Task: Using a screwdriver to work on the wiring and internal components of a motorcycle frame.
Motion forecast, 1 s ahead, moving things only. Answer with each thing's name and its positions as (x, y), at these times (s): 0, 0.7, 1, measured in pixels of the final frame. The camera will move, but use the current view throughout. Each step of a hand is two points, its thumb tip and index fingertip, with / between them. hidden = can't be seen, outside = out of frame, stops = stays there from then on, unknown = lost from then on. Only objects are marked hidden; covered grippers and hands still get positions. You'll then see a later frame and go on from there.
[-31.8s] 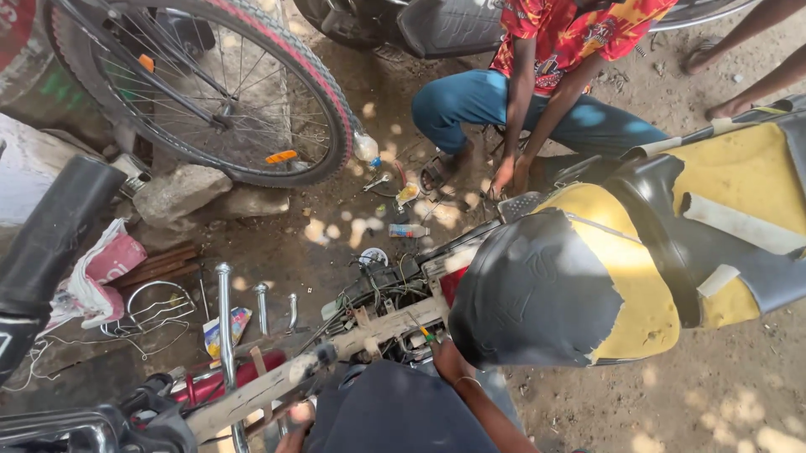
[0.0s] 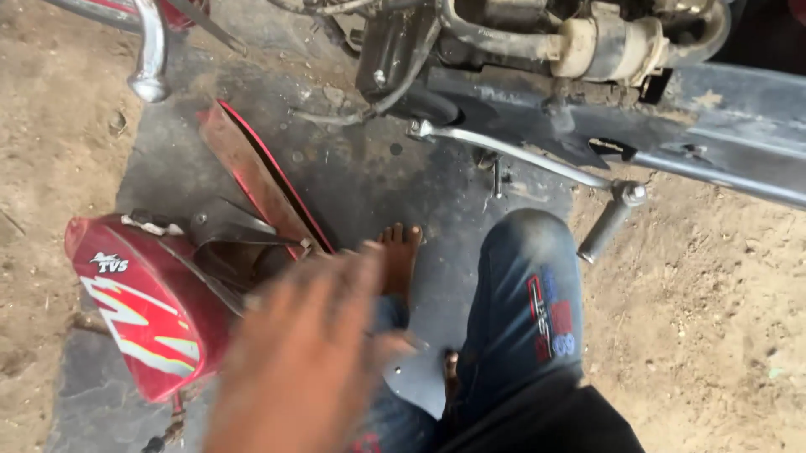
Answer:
screwdriver with green and yellow handle: hidden (684, 230) (660, 227)
left hand: (409, 343)/(370, 249) (483, 343)/(464, 268) (488, 344)/(471, 270)

